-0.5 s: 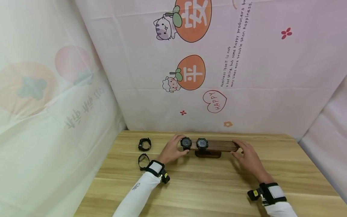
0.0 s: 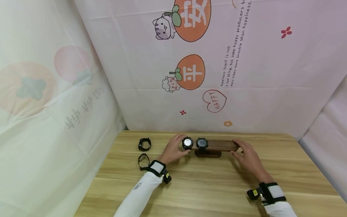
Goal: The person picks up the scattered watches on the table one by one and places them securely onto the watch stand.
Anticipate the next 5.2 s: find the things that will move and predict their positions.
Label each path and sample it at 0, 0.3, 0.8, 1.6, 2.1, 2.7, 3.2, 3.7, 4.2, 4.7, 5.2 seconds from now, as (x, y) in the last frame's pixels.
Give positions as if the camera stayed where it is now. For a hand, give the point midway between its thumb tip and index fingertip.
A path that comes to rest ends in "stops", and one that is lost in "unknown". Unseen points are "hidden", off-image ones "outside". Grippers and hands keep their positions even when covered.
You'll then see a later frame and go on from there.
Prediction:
left hand: (192, 144) (194, 144) (196, 144) (196, 144) (192, 143) (180, 145) (170, 149) (157, 154) (148, 155) (145, 159) (148, 160)
right hand: (236, 146) (236, 146) (235, 146) (233, 146) (234, 147) (234, 148) (237, 155) (234, 160) (233, 164) (231, 165) (230, 165)

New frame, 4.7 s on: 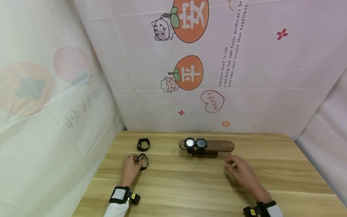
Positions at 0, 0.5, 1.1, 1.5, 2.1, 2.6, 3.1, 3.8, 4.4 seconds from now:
slim black round-faced watch: (142, 162) (145, 163) (153, 163) (158, 164) (169, 165) (176, 165) (183, 163) (190, 165) (194, 165)
left hand: (143, 158) (146, 160) (152, 160) (159, 160) (170, 161) (178, 160) (183, 159) (190, 160) (195, 161)
right hand: (228, 164) (227, 165) (226, 165) (225, 165) (223, 165) (219, 166) (214, 166) (207, 164) (204, 163)

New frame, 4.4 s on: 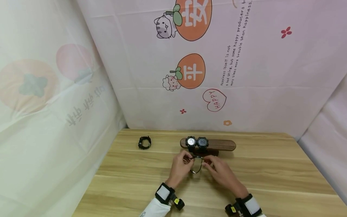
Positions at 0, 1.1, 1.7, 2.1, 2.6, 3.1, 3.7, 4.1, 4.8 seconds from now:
left hand: (196, 160) (198, 160) (198, 160) (198, 159) (199, 158) (202, 160) (202, 160) (203, 161) (204, 163)

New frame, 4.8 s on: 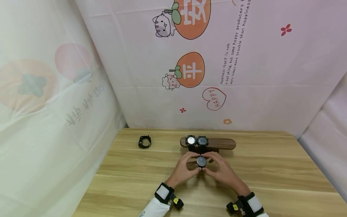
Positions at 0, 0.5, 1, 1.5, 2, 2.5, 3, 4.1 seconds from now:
slim black round-faced watch: (201, 162) (202, 162) (203, 162) (203, 163) (206, 161) (212, 159) (218, 156) (228, 152)
left hand: (204, 162) (201, 160) (189, 147) (188, 142) stops
right hand: (205, 163) (206, 162) (206, 163) (207, 164) (210, 162) (216, 159) (222, 156) (232, 152)

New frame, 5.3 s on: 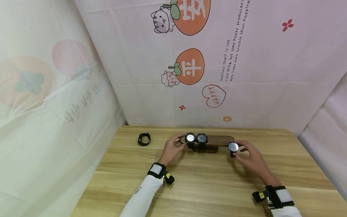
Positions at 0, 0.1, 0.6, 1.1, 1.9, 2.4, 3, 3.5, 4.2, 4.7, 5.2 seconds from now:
slim black round-faced watch: (233, 148) (234, 148) (236, 147) (238, 146) (237, 142) (235, 141) (233, 141) (232, 141) (231, 141) (229, 141) (227, 141)
right hand: (238, 148) (238, 148) (241, 148) (242, 146) (242, 143) (240, 142) (238, 142) (237, 141) (235, 141) (233, 141) (232, 141)

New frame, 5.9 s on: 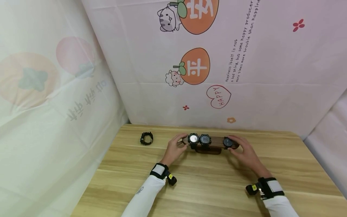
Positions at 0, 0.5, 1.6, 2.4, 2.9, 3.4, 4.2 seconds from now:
slim black round-faced watch: (228, 142) (227, 142) (222, 142) (219, 142) (218, 141) stops
right hand: (232, 143) (230, 143) (226, 142) (223, 142) (222, 142) stops

